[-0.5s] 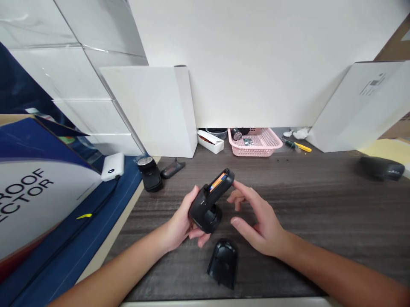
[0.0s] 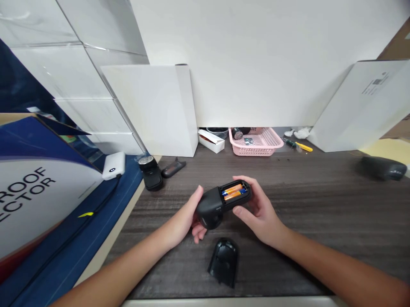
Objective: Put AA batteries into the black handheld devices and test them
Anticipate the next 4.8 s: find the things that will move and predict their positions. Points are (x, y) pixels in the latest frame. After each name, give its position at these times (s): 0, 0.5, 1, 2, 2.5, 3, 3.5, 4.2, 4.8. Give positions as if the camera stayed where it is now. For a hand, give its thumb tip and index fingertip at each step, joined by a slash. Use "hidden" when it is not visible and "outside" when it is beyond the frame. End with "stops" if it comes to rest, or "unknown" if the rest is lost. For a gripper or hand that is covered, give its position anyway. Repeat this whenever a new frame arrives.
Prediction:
black handheld lint remover: (222, 201) (215, 192) (220, 205) (232, 209) (230, 218) (219, 200) (218, 199) (217, 201) (220, 211)
left hand: (201, 187)/(202, 230) (207, 193)/(204, 216) (213, 200)/(220, 206) (218, 225)/(215, 194) (223, 220)/(223, 202) (211, 194)/(212, 196) (204, 185)/(211, 197) (202, 192)/(208, 183) (224, 225)/(216, 181)
right hand: (232, 208)/(235, 180) (233, 192)/(229, 194) (226, 209)/(217, 209) (240, 193)/(227, 210) (229, 198)/(222, 233) (242, 223)/(214, 202) (245, 232)/(211, 202) (243, 231)/(213, 203) (230, 201)/(216, 204)

